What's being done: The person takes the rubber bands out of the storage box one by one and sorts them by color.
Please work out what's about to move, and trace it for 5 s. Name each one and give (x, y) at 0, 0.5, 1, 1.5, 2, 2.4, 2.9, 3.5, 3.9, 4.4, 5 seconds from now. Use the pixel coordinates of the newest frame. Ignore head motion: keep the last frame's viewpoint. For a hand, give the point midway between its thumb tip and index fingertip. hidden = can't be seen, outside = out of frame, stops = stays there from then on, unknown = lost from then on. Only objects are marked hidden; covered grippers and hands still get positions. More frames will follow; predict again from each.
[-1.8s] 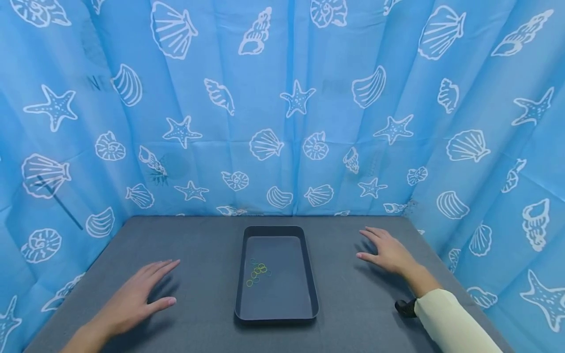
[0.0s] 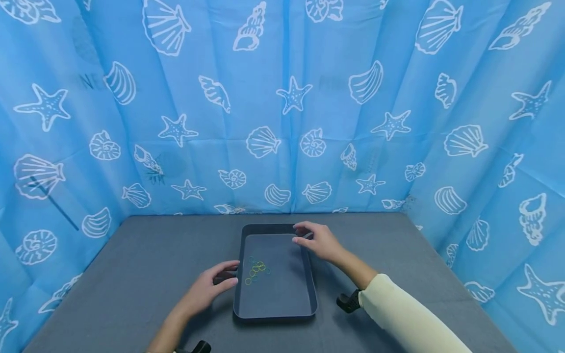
yellow rubber band: (260, 264) (260, 264) (260, 264) (260, 264) (260, 264) (259, 263) (259, 264) (260, 264) (265, 254) (282, 238) (309, 237)
right hand: (298, 234) (286, 240) (275, 246) (267, 249) (263, 255) (263, 259) (264, 262) (264, 261) (270, 251) (288, 236) (315, 235)

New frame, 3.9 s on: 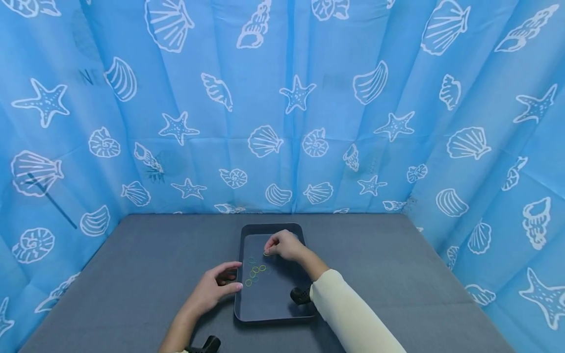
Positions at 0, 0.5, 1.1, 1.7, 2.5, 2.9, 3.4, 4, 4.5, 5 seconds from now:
yellow rubber band: (267, 255) (284, 238) (311, 237) (320, 244) stops
right hand: (271, 252) (289, 237) (317, 235) (327, 241) (325, 242) (325, 242) (326, 240) (319, 236) (306, 238) (289, 243)

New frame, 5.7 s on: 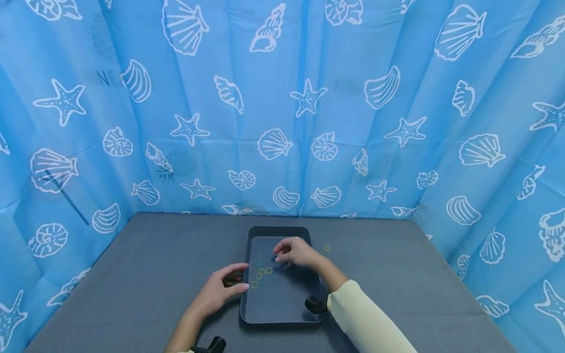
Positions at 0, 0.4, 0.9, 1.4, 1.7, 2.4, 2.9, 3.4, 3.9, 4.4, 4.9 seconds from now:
yellow rubber band: (268, 270) (268, 270) (267, 269) (267, 270) (267, 270) (268, 270) (271, 261) (288, 245) (310, 242) (326, 249) (334, 251)
right hand: (281, 256) (274, 261) (272, 266) (272, 269) (273, 270) (272, 266) (276, 257) (293, 242) (314, 239) (332, 246) (339, 249)

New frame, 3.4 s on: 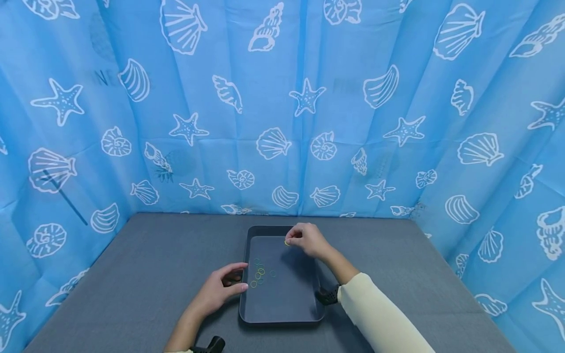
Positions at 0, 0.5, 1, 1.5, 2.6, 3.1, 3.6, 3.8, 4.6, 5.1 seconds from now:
yellow rubber band: (287, 244) (309, 241) (325, 248) (333, 251) (334, 249) (333, 248) hidden hidden hidden (333, 248)
right hand: (292, 241) (313, 238) (331, 245) (338, 248) (340, 247) (340, 246) (332, 240) (327, 239) (298, 242) (286, 253)

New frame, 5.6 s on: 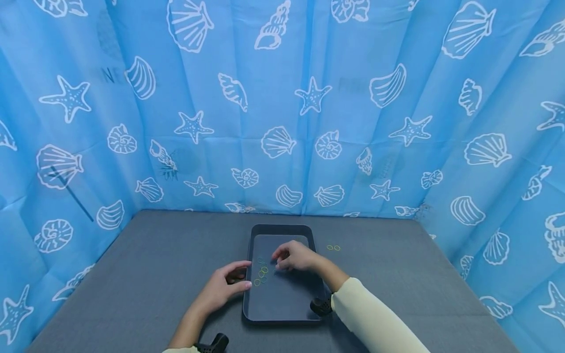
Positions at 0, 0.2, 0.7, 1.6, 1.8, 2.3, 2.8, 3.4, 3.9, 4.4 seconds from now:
teal rubber band: (275, 271) (275, 271) (274, 269) (274, 270) (273, 270) (278, 261) (293, 246) (316, 240) (328, 247) (332, 254)
right hand: (281, 263) (279, 264) (279, 268) (280, 270) (280, 268) (283, 258) (298, 243) (321, 236) (332, 245) (338, 252)

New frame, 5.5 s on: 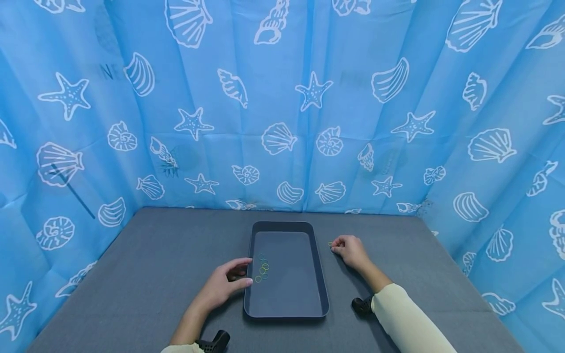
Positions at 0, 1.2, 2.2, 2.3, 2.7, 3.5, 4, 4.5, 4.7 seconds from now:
right hand: (338, 249) (316, 224) (287, 238) (284, 241) (278, 250) (270, 260) (269, 264) stops

